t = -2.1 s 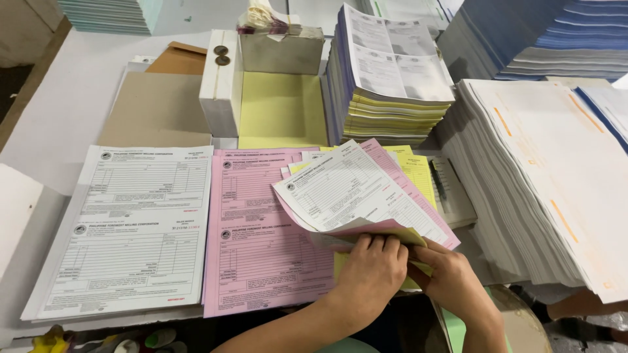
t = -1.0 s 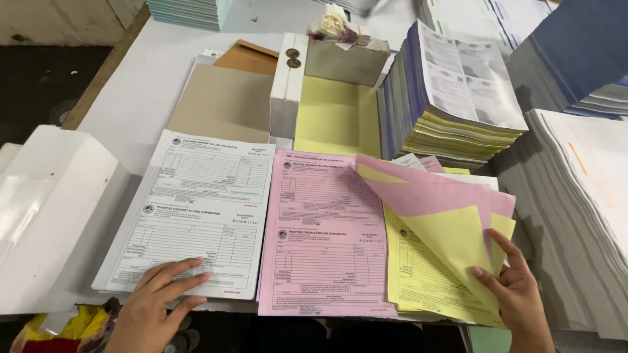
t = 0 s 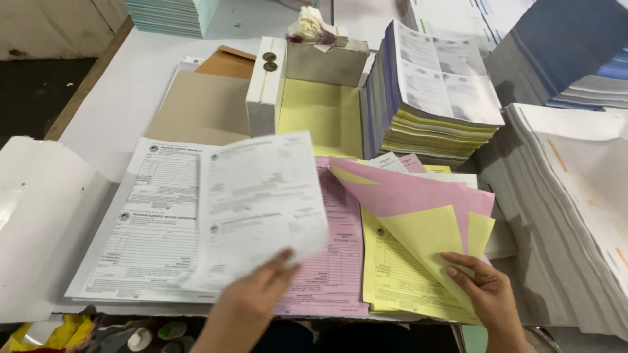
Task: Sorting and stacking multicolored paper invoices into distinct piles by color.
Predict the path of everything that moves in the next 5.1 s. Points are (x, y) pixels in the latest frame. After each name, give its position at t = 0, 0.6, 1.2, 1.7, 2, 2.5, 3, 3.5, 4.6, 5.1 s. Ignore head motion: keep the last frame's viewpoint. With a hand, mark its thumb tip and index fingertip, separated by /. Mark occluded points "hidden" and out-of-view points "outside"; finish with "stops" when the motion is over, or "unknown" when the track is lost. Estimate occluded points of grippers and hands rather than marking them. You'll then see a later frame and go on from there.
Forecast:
bundle of white, pink and yellow invoices: (422, 221) (425, 220) (554, 174) (388, 221) (387, 221) (471, 184) (376, 258) (399, 255) (384, 241) (398, 247)
white invoice sheet: (260, 211) (272, 236) (354, 217) (375, 248) hidden hidden hidden hidden hidden hidden
pink invoice sheet: (334, 245) (328, 250) (421, 215) hidden hidden hidden hidden hidden hidden hidden
left hand: (269, 286)/(288, 267) (293, 286)/(290, 280) (380, 294)/(395, 276) (400, 312)/(398, 303) (412, 297)/(410, 288) (357, 254)/(306, 199) (301, 266)/(292, 226) (289, 291)/(276, 247) (277, 252)/(277, 228) (281, 252)/(274, 224)
right hand: (451, 270)/(446, 258) (449, 272)/(443, 259) (535, 259)/(527, 258) (431, 295)/(417, 280) (436, 306)/(429, 277) (482, 264)/(466, 221) (429, 257)/(438, 232) (437, 275)/(495, 245) (437, 273)/(454, 249) (454, 276)/(466, 254)

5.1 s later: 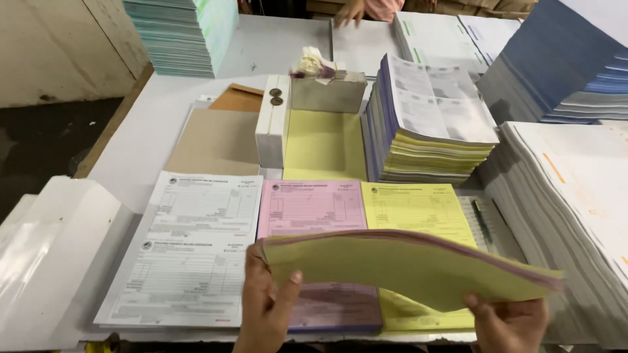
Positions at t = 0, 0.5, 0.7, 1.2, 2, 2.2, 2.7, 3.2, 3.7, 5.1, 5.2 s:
bundle of white, pink and yellow invoices: (407, 265) (387, 264) (388, 278) (392, 278) (387, 263) (368, 267) (348, 268) (358, 135) (334, 137) (333, 146) (333, 146)
left hand: (298, 272)/(291, 246) (300, 280)/(295, 251) (299, 281)/(291, 254) (290, 279)/(288, 257) (290, 271)/(290, 248) (280, 275)/(279, 253) (278, 257)/(259, 227) (259, 255)/(252, 232) (269, 268)/(271, 247) (273, 287)/(280, 275) (291, 296)/(299, 284)
right hand: (465, 293)/(476, 271) (441, 304)/(450, 286) (448, 303)/(459, 283) (446, 303)/(452, 287) (449, 286)/(452, 271) (437, 278)/(437, 259) (407, 285)/(407, 287) (373, 152)/(364, 147) (347, 147)/(338, 151) (348, 317)/(355, 268) (347, 317)/(353, 270)

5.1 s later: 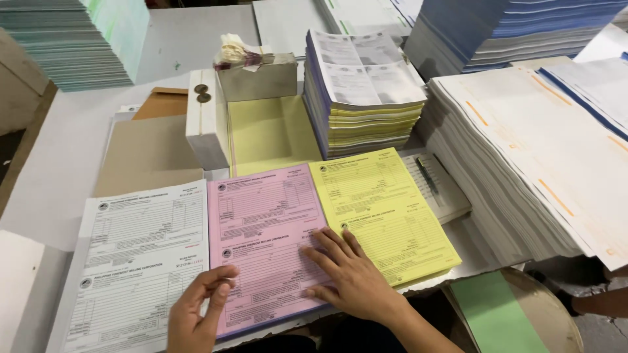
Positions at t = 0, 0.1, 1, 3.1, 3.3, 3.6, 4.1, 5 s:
left hand: (227, 285)/(233, 272) (247, 290)/(254, 276) (236, 317)/(230, 334) unknown
right hand: (307, 294)/(307, 246) (306, 295)/(305, 248) (329, 259)/(323, 251) (332, 260)/(328, 256) (358, 241)/(355, 228) (408, 227)/(431, 208) (402, 223)/(427, 203) (319, 229)/(329, 195)

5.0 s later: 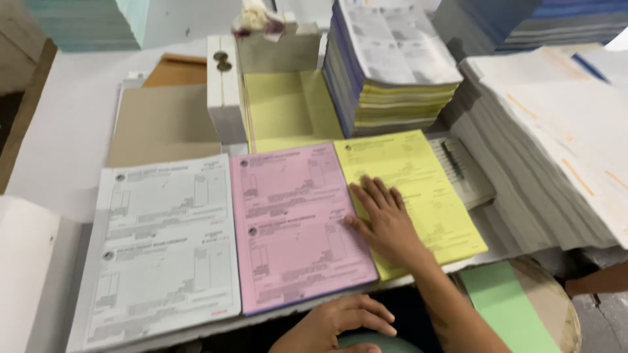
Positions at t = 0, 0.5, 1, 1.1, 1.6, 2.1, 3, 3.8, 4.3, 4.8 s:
white invoice sheet: (165, 250) (165, 250) (164, 256) (159, 261) (121, 236) (290, 218) (293, 210) (344, 218) (385, 192) (395, 209)
pink invoice sheet: (299, 224) (299, 224) (299, 224) (299, 224) (299, 224) (299, 224) (301, 264) (395, 216) (394, 208) (385, 218)
white invoice sheet: hidden hidden hidden hidden (166, 263) (167, 254) (172, 253) (176, 236) (251, 195) (227, 197)
right hand: (347, 220)/(355, 185) (194, 340)/(176, 276) (174, 338)/(179, 305) (173, 326)/(177, 317) (166, 262)/(144, 231) (316, 303)/(312, 281) (308, 274)/(318, 269) (381, 279)/(373, 262) (417, 285)/(423, 251) (433, 284)/(432, 267)

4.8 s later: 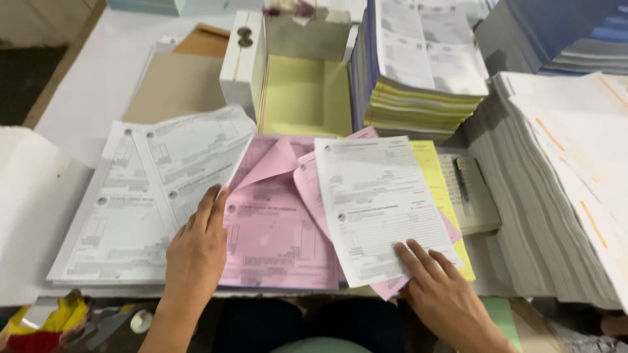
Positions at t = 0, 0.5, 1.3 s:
white invoice sheet: (383, 208) (389, 212) (409, 165)
pink invoice sheet: (371, 216) (369, 212) (421, 193)
white invoice sheet: (196, 162) (233, 158) (285, 182)
pink invoice sheet: (278, 218) (278, 218) (283, 234)
yellow invoice sheet: (440, 201) (440, 201) (420, 222)
left hand: (226, 228)/(221, 193) (244, 265)/(275, 242) (271, 263)/(252, 256)
right hand: (407, 294)/(410, 277) (398, 301)/(406, 289) (438, 257)/(437, 254)

